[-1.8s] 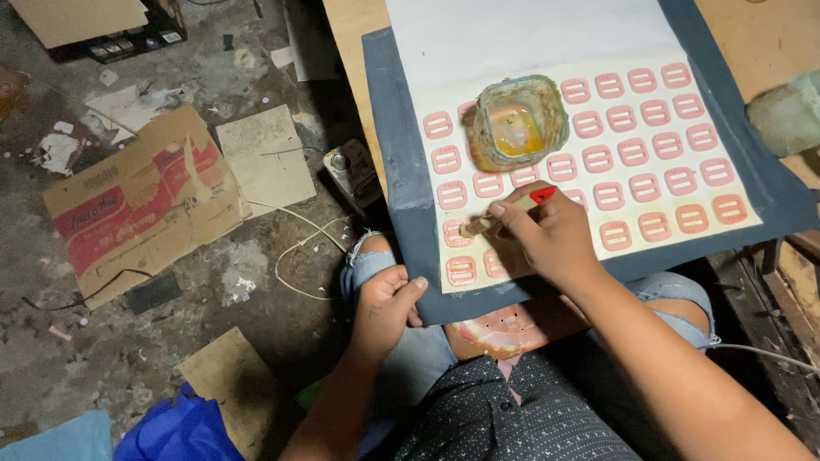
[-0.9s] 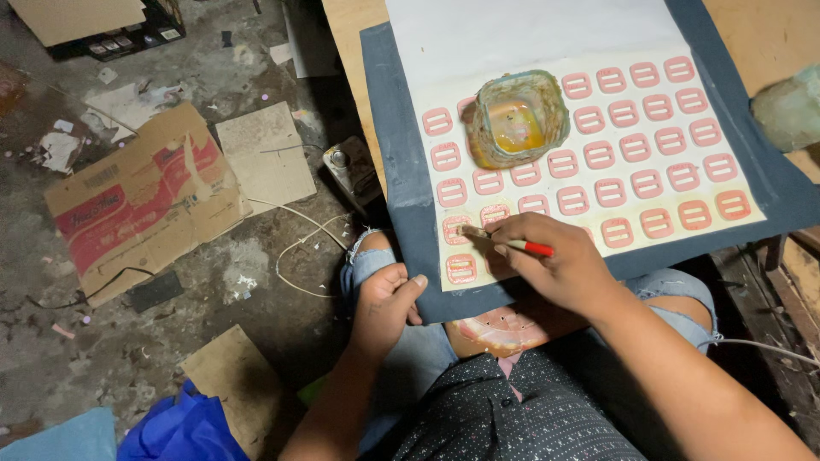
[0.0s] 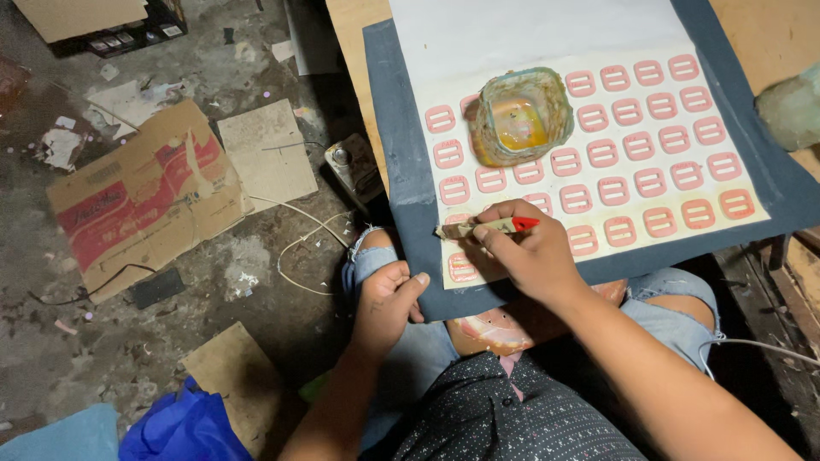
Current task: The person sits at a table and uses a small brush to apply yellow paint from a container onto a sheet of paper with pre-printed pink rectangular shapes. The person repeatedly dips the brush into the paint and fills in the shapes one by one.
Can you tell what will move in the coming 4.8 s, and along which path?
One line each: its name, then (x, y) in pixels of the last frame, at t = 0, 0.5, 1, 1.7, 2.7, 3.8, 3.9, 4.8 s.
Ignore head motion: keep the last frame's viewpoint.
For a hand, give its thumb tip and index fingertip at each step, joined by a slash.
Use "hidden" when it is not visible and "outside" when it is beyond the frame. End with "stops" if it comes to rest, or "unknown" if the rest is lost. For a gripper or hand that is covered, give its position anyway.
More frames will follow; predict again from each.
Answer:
small paintbrush with red-tipped handle: (488, 228) (491, 243) (518, 250) (521, 233) (600, 240) (515, 109) (520, 110) (576, 187)
left hand: (426, 278)/(428, 288) (425, 278)/(424, 290) (426, 277)/(431, 284) (415, 272)/(421, 270) outside (376, 229)/(361, 213) (376, 229)/(363, 213) (376, 230)/(370, 215)
right hand: (482, 235)/(482, 228) (485, 247)/(488, 238) (507, 256)/(518, 244) (510, 235)/(515, 228) (597, 241)/(602, 228) (520, 116)/(510, 91) (521, 119)/(513, 100) (565, 189)/(576, 185)

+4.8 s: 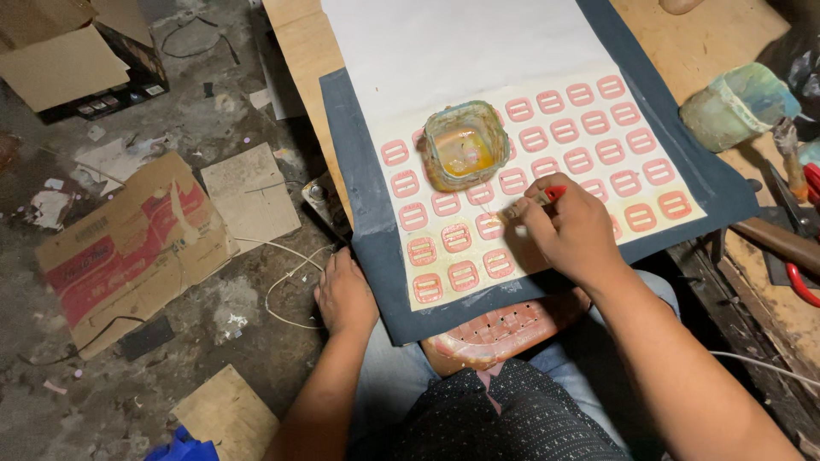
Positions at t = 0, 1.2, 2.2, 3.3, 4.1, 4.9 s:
small paintbrush with red-tipped handle: (532, 202) (526, 186) (520, 192) (493, 216) (489, 268) (548, 209)
right hand: (522, 205)/(532, 200) (514, 180)/(527, 189) (514, 198)/(513, 193) (495, 231)/(490, 218) (482, 290)/(477, 270) (543, 204)/(534, 210)

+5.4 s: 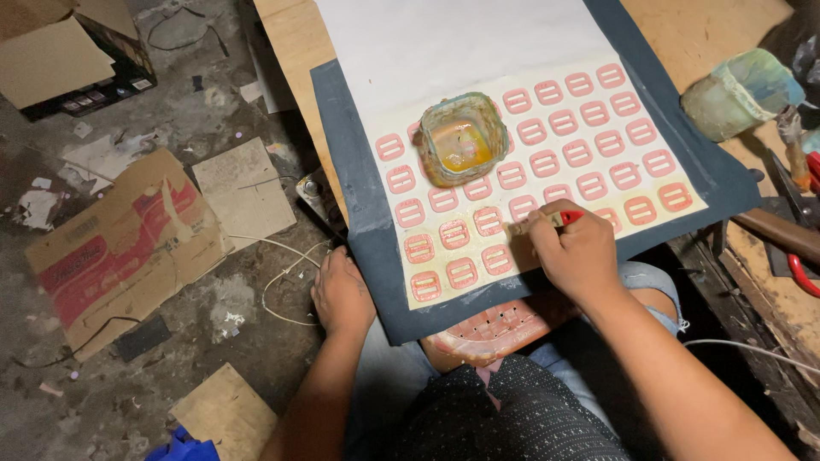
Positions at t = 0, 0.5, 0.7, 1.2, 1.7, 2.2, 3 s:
small paintbrush with red-tipped handle: (545, 223) (490, 131) (490, 126) (552, 196) (541, 192) (541, 205) (553, 214)
right hand: (536, 213)/(537, 223) (484, 135)/(487, 123) (480, 129)/(486, 117) (546, 187)/(549, 188) (533, 188)/(537, 187) (525, 203)/(539, 204) (542, 215)/(551, 213)

